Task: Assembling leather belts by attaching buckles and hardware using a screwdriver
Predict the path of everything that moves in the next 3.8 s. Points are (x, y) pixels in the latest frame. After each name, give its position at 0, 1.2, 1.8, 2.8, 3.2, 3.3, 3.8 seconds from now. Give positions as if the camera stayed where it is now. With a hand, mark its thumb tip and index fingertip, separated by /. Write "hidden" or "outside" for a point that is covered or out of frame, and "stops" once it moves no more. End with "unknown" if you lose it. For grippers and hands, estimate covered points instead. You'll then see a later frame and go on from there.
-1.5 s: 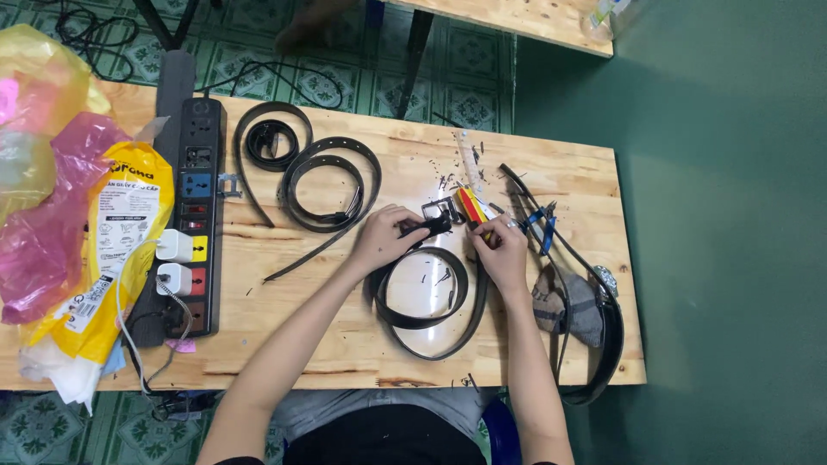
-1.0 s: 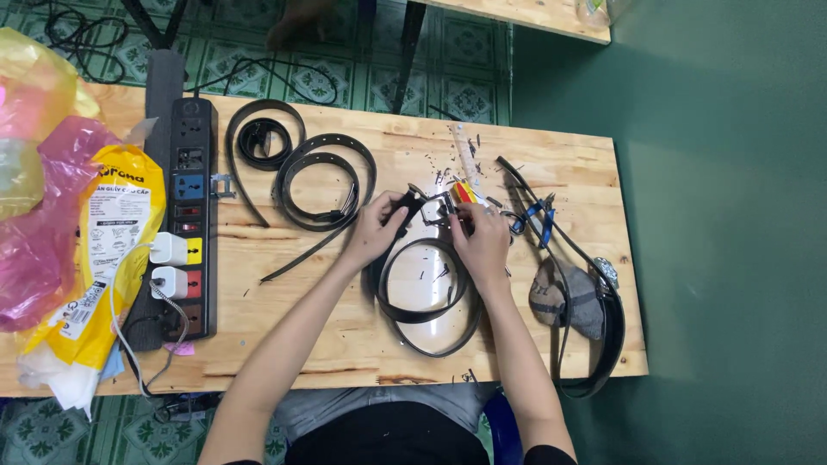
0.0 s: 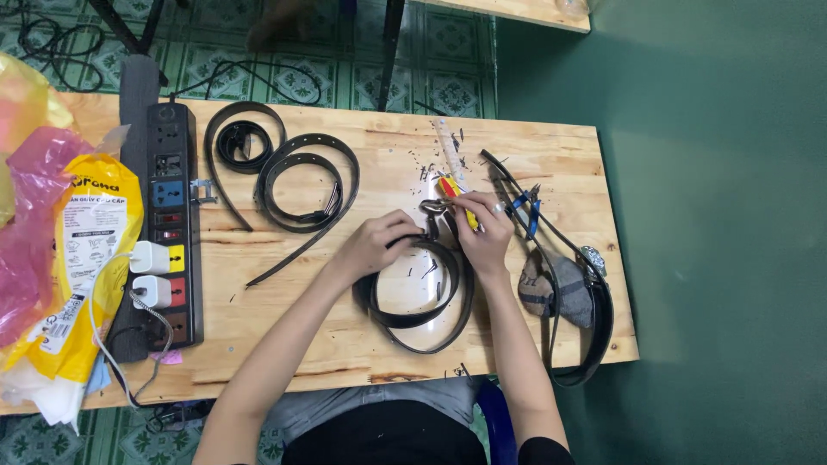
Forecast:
metal belt buckle: (437, 211) (455, 237) (454, 243) (447, 234) stops
left hand: (413, 238)/(422, 234) (423, 244)/(427, 242) (426, 252)/(423, 251) (411, 237)/(419, 239) (410, 228)/(413, 230) (409, 227)/(412, 228) (416, 231)/(419, 235)
right hand: (459, 202)/(452, 200) (474, 218)/(468, 225) (474, 220)/(468, 228) (462, 217)/(460, 224) (450, 226)/(457, 233) (446, 230)/(453, 236) (434, 230)/(444, 238)

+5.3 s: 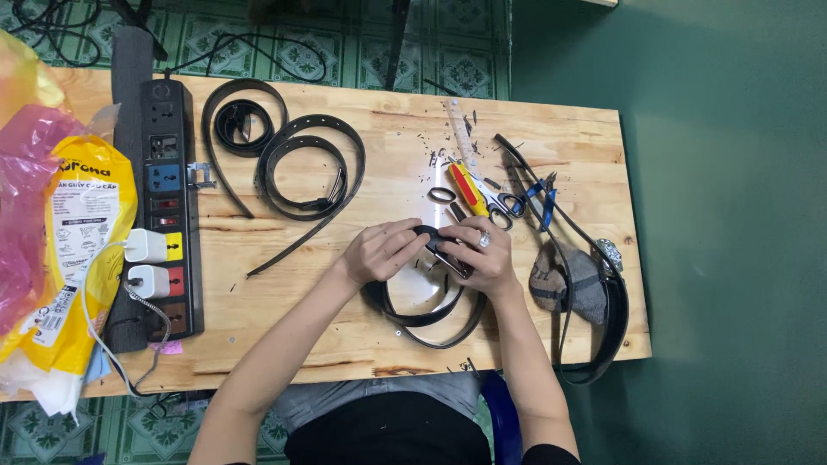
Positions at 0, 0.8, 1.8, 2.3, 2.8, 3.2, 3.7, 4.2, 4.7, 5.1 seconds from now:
metal belt buckle: (451, 260) (452, 237) (450, 218) (414, 194) (446, 199) (465, 201) (453, 202) stops
left hand: (423, 239)/(428, 238) (421, 243)/(426, 232) (427, 242)/(423, 235) (413, 219)/(410, 220) (453, 221)/(446, 214) (455, 240)/(452, 218) (437, 235)/(427, 211) (435, 236)/(428, 212) (429, 243)/(421, 220) (425, 241)/(418, 216)
right hand: (443, 243)/(437, 249) (434, 236)/(439, 226) (427, 234)/(436, 216) (428, 238)/(435, 213) (453, 221)/(447, 225) (456, 221)/(449, 215) (444, 230)/(436, 228) (450, 218)/(440, 213) (441, 225)/(436, 213) (440, 223)/(437, 207)

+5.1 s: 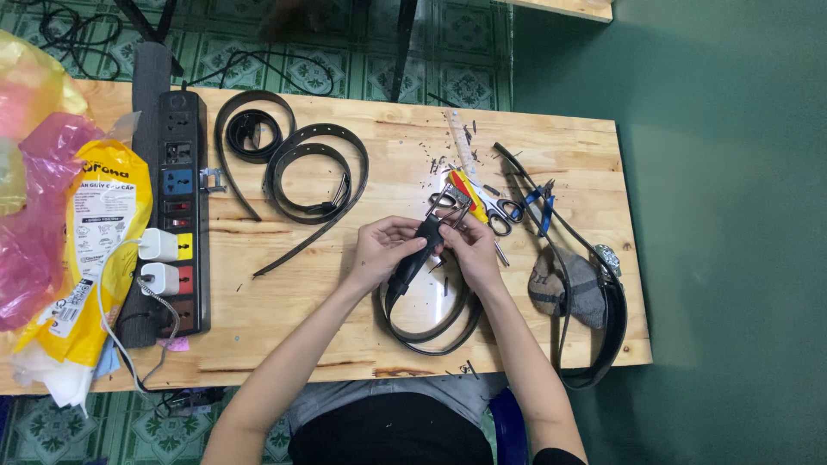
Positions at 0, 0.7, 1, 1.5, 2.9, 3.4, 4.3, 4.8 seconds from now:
metal belt buckle: (451, 205) (445, 205) (447, 207) (449, 211) (450, 207) (451, 207) (446, 216) (405, 208)
left hand: (426, 243)/(419, 220) (424, 241)/(417, 218) (427, 242)/(418, 220) (426, 241)/(423, 228) (423, 237)/(424, 222) (424, 239)/(426, 224) (429, 248)/(427, 239) (402, 218)/(399, 220)
right hand: (440, 227)/(438, 211) (434, 230)/(436, 213) (430, 236)/(437, 212) (434, 235)/(438, 212) (434, 234)/(440, 211) (433, 235)/(440, 210) (434, 240)/(438, 216) (468, 210)/(466, 203)

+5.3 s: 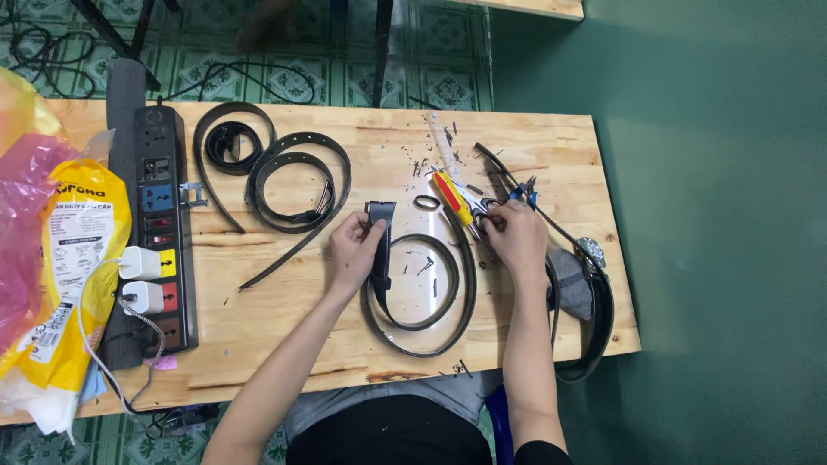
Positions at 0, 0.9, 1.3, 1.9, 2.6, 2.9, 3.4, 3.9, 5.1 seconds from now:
right hand: (488, 221)/(488, 216) (483, 223)/(482, 221) (481, 226)/(482, 224) (475, 212)/(471, 208) (472, 204)/(472, 203) (479, 205)/(475, 203) (503, 265)/(500, 263) (499, 279)/(498, 272) (495, 272)/(493, 265)

